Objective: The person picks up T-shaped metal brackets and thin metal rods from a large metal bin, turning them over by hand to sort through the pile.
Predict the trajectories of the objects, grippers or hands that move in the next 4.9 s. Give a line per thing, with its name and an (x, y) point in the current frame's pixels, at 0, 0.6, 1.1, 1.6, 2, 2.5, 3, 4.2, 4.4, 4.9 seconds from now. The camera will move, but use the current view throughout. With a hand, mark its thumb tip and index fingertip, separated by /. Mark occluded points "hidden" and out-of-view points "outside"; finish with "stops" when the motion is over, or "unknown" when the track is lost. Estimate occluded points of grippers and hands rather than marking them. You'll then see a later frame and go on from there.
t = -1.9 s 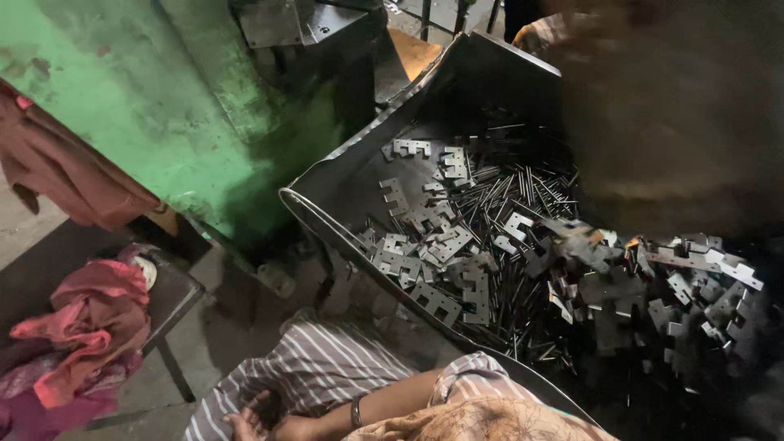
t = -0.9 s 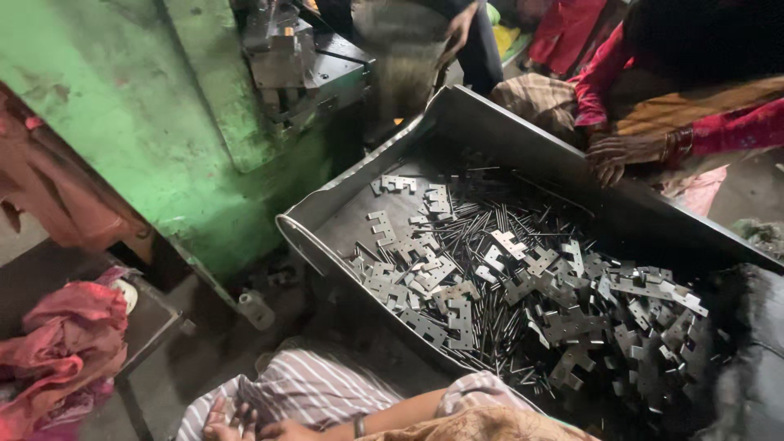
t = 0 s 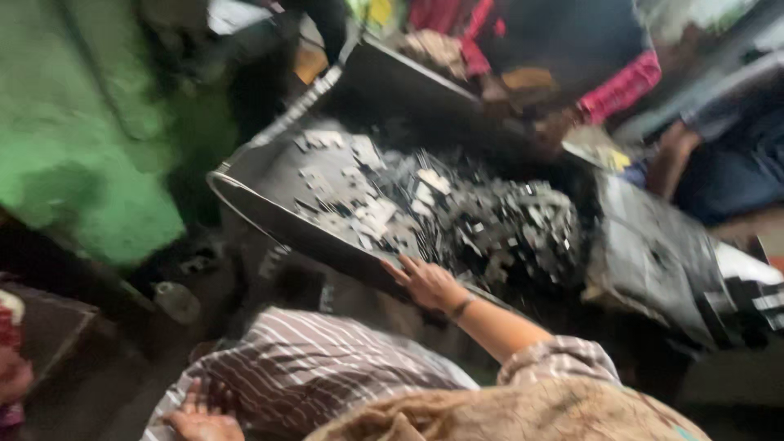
notched metal bracket: hidden hidden hidden hidden hidden hidden (437, 260) (445, 195) (427, 204) (468, 256)
notched metal bracket: hidden hidden hidden hidden hidden hidden hidden (490, 271) (492, 251) (476, 250)
left hand: (158, 413)/(196, 375) (203, 415)/(222, 380) (260, 338)/(275, 321) (297, 290)/(310, 279) (355, 250)/(351, 243) (437, 247)/(421, 217) (436, 262)/(426, 236) (436, 220)/(431, 188) (424, 211)/(424, 197) (445, 236)/(467, 250)
right hand: (399, 281)/(382, 258) (408, 282)/(381, 266) (431, 279)/(405, 254) (438, 286)/(411, 257) (478, 278)/(468, 254) (514, 245)/(514, 220) (519, 240)/(519, 224) (503, 285)/(480, 273) (496, 268)/(483, 253) (470, 256)/(465, 244)

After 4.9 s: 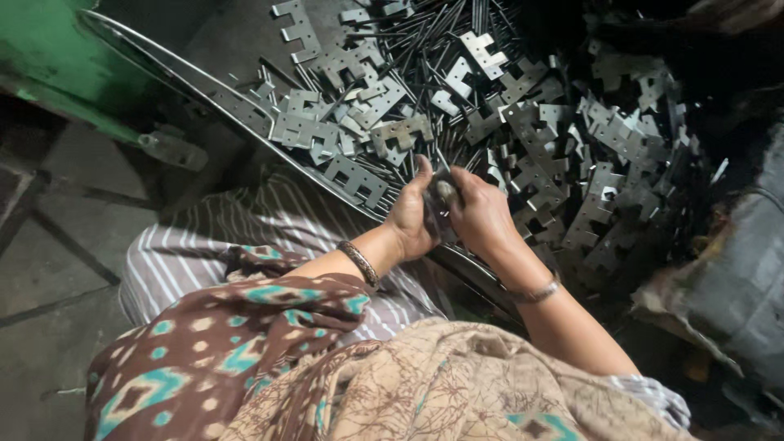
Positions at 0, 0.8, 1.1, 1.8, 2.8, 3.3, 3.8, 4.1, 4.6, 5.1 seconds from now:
notched metal bracket: (434, 206) outside outside outside hidden hidden hidden hidden hidden hidden
notched metal bracket: (446, 203) outside outside outside hidden hidden hidden hidden hidden hidden
notched metal bracket: (402, 132) (402, 132) (412, 131) (419, 140) (384, 132) (413, 177) outside outside outside outside
notched metal bracket: hidden hidden hidden (556, 183) (479, 218) (424, 190) outside outside outside outside
notched metal bracket: hidden hidden hidden hidden hidden hidden hidden hidden (381, 137) (403, 146)
thin metal rod: (441, 165) hidden hidden outside hidden hidden hidden hidden hidden hidden
left hand: (418, 153)/(450, 182) (387, 144)/(378, 111) (386, 149)/(381, 117) (424, 167)/(430, 158) (351, 96)/(383, 91) (388, 121)/(430, 155) (385, 177)/(377, 138) (366, 163)/(369, 152) (371, 159)/(379, 147) (393, 140)/(404, 127)
right hand: (446, 198)/(447, 174) outside outside (547, 191)/(571, 157) (487, 225)/(468, 198) (429, 205)/(431, 173) (763, 223)/(778, 199) outside (538, 155)/(542, 113) (483, 212)/(457, 192)

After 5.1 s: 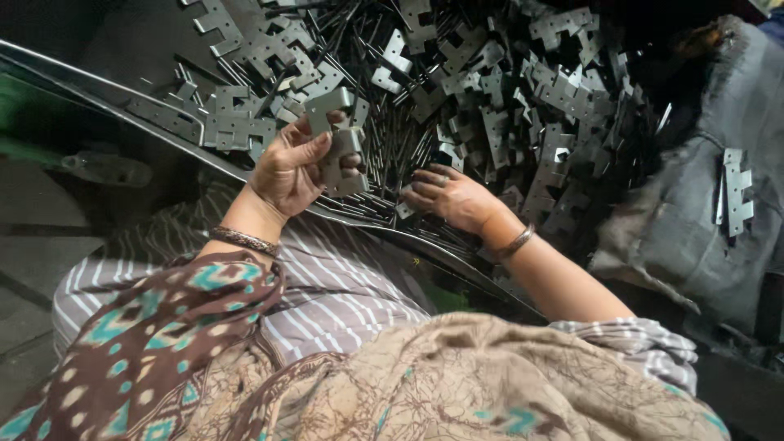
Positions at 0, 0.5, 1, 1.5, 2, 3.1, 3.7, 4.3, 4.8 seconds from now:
notched metal bracket: (336, 141) (326, 148) (349, 92) (408, 178) (567, 155) (722, 216) stops
notched metal bracket: (408, 206) (414, 199) (475, 170) (416, 195) (566, 169) (727, 221) stops
notched metal bracket: hidden hidden hidden hidden hidden hidden hidden (327, 150) (297, 127)
notched metal bracket: hidden hidden hidden hidden hidden (562, 100) (459, 184) (383, 192) (435, 133)
left hand: (324, 136)/(335, 120) (331, 156)/(333, 147) (346, 148)/(338, 77) (417, 150)/(427, 154) (352, 166)/(349, 94) (358, 160)/(358, 108) (379, 179)/(381, 179) (324, 163)/(330, 145) (309, 143)/(306, 94)
right hand: (435, 197)/(406, 180) (436, 203)/(411, 186) (471, 180)/(465, 164) (415, 202)/(419, 167) (578, 187)/(592, 152) (540, 143)/(540, 134) (482, 160)/(477, 146) (408, 194)/(379, 183) (440, 141)/(442, 124)

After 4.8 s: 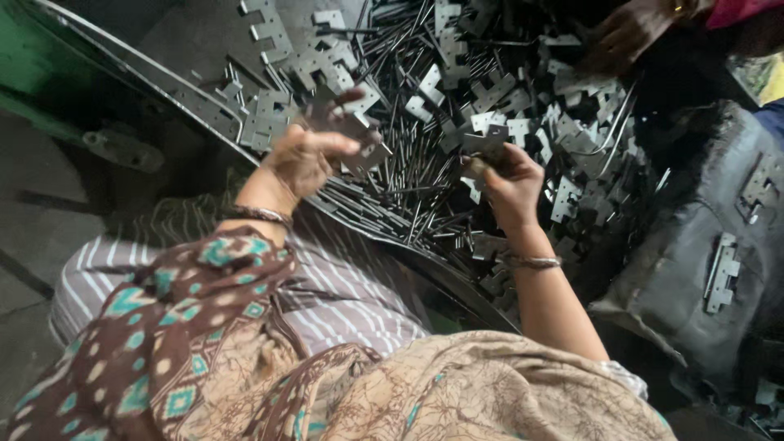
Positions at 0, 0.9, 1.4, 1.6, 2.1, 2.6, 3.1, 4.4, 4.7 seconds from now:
notched metal bracket: (347, 129) (391, 192) (310, 101) hidden hidden hidden (302, 51) (440, 169) (706, 165)
notched metal bracket: (483, 153) (485, 172) (422, 72) outside outside outside hidden hidden hidden
notched metal bracket: hidden hidden hidden hidden hidden hidden hidden (451, 182) (709, 174)
left hand: (356, 146)/(360, 99) (403, 163)/(423, 155) (305, 104)/(310, 87) (317, 103)/(321, 90) (303, 84)/(308, 61) (330, 100)/(333, 78) (295, 62)/(310, 43) (440, 136)/(452, 166) (382, 133)/(370, 118)
right hand: (474, 162)/(478, 146) (489, 178)/(482, 155) (437, 75)/(436, 67) outside outside outside (573, 181)/(573, 157) (450, 191)/(448, 150) (690, 202)/(708, 177)

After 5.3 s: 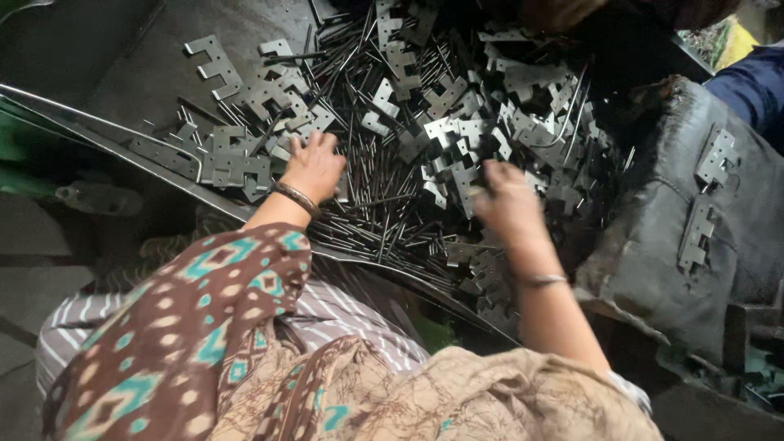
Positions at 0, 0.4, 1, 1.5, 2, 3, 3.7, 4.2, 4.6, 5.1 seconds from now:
notched metal bracket: hidden (368, 169) (407, 189) (377, 176) (487, 195) (692, 242) (692, 242) (692, 242) hidden hidden
notched metal bracket: hidden (465, 196) (460, 193) (472, 181) (494, 202) (701, 252) (701, 252) (701, 252) hidden hidden
notched metal bracket: hidden hidden hidden hidden hidden (413, 167) (483, 212) (476, 225) (426, 213) (696, 195)
notched metal bracket: hidden hidden hidden hidden hidden hidden (362, 143) (377, 148) (416, 189) (700, 202)
thin metal rod: hidden hidden hidden hidden hidden hidden hidden hidden (408, 165) (532, 202)
left hand: (331, 180)/(338, 168) (358, 135)/(365, 136) (397, 192)/(395, 185) (395, 158)/(410, 154) (378, 167)/(355, 154) (388, 159)/(389, 147) (361, 152)/(352, 141) (374, 168)/(379, 152) (423, 165)/(444, 171) (298, 138)/(292, 129)
right hand: (489, 193)/(499, 168) (465, 184)/(472, 162) (463, 199)/(465, 172) (476, 187)/(490, 155) (504, 197)/(498, 170) (482, 186)/(497, 167) (504, 202)/(510, 193) (494, 231)/(496, 205) (423, 231)/(430, 195) (695, 221)/(710, 203)

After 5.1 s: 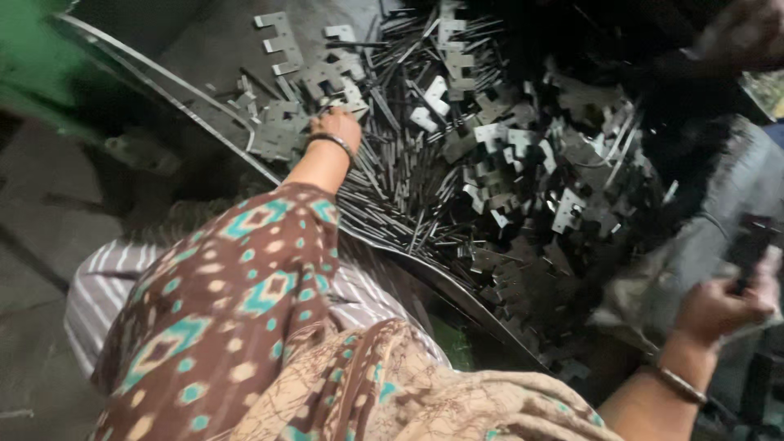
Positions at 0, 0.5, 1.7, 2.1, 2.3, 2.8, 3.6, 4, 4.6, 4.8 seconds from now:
notched metal bracket: (753, 245) (729, 294) (729, 294) (729, 294) (729, 294) (729, 294) hidden hidden hidden hidden
notched metal bracket: (757, 252) (734, 299) (734, 299) (734, 299) (734, 299) (734, 299) hidden hidden hidden hidden
notched metal bracket: hidden (400, 160) (488, 213) (499, 227) (516, 214) (472, 196) (667, 237) outside outside outside
notched metal bracket: hidden hidden (413, 128) (412, 171) (414, 131) (444, 174) (663, 247) outside outside outside
notched metal bracket: hidden hidden hidden hidden hidden hidden (347, 149) (453, 210) (449, 194) (435, 173)
thin metal rod: (581, 225) (717, 290) (717, 290) (717, 290) (717, 290) (717, 290) hidden hidden hidden hidden
left hand: (349, 125)/(345, 116) (383, 184)/(372, 158) (428, 161)/(425, 137) (393, 175)/(403, 168) (432, 145)/(432, 140) (457, 185)/(432, 165) (345, 159)/(348, 122) (442, 216)/(453, 191) (448, 185)/(449, 173) (440, 162)/(444, 157)
right hand: (745, 272)/(766, 255) (529, 210)/(535, 204) (508, 191)/(497, 186) (508, 215)/(504, 202) (517, 220)/(523, 192) (482, 217)/(485, 188) (621, 254)/(623, 227) (739, 303)/outside (700, 294)/(717, 274) (627, 260)/(650, 239)

